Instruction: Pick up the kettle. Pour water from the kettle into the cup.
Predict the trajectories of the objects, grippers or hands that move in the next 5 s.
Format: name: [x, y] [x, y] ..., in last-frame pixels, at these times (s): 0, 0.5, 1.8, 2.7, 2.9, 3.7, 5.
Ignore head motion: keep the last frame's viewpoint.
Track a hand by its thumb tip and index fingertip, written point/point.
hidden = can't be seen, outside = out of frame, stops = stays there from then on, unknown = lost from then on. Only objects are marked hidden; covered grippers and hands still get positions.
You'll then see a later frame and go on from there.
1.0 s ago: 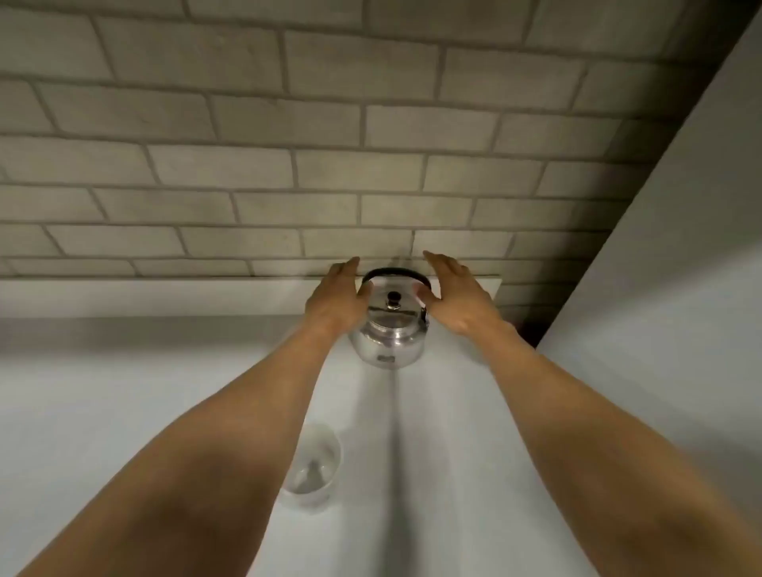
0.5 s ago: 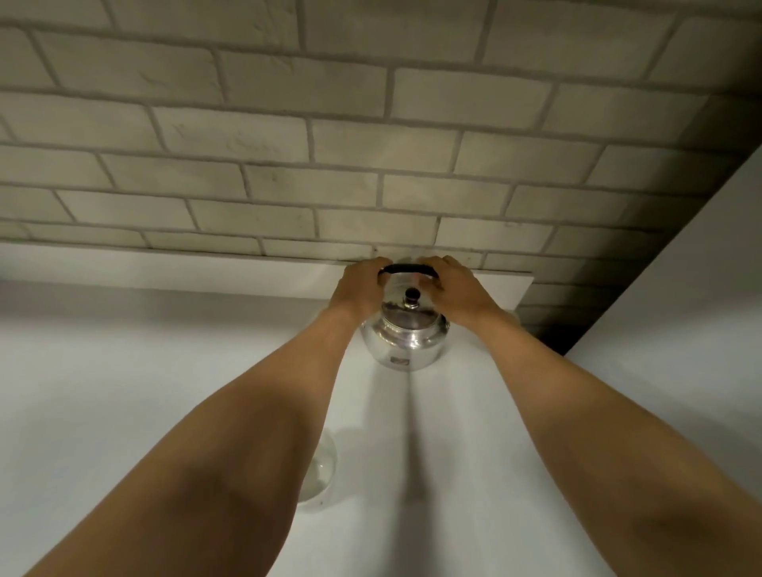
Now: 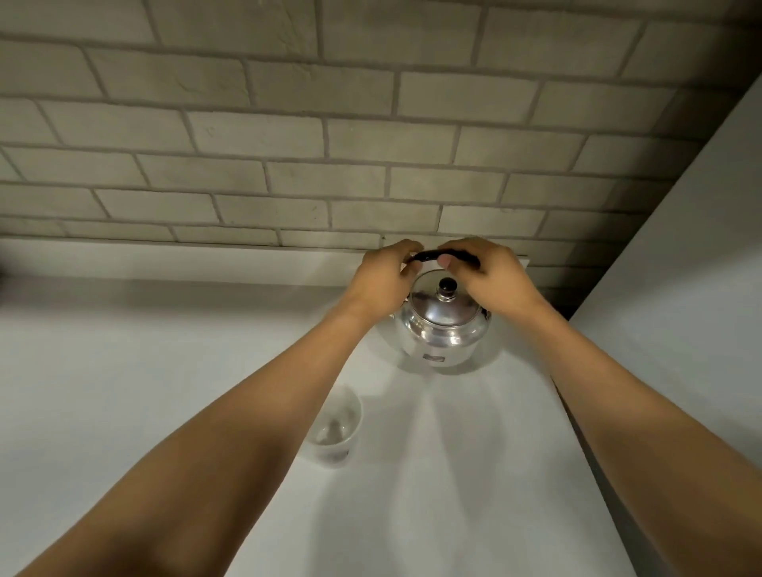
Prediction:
silver kettle with black handle: [442, 316] [475, 369] [460, 424] [457, 412] [455, 412] [458, 407] [453, 399]
left hand: [415, 263]/[418, 248] [465, 408]/[455, 352] [443, 443]/[424, 395] [441, 428]/[417, 382] [443, 429]/[414, 380] [443, 429]/[413, 380] [435, 419]/[405, 373]
right hand: [444, 257]/[435, 251] [466, 286]/[461, 278] [372, 368]/[378, 348] [339, 371]/[351, 343] [337, 373]/[348, 344] [338, 365]/[344, 345] [325, 357]/[333, 334]

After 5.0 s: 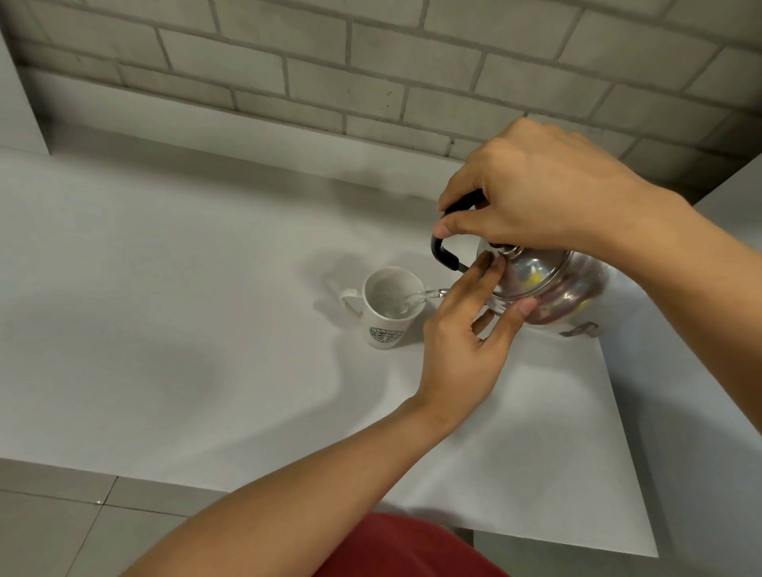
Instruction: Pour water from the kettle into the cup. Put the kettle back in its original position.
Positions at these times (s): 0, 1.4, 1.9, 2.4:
silver kettle with black handle: [542, 283] [540, 327] [537, 275] [487, 208]
left hand: [518, 300]/[491, 256] [501, 315]/[496, 295] [509, 216]/[517, 206] [472, 157]/[478, 155]
right hand: [430, 218]/[434, 202] [551, 255]/[553, 239] [567, 209]/[566, 189] [536, 172]/[532, 159]

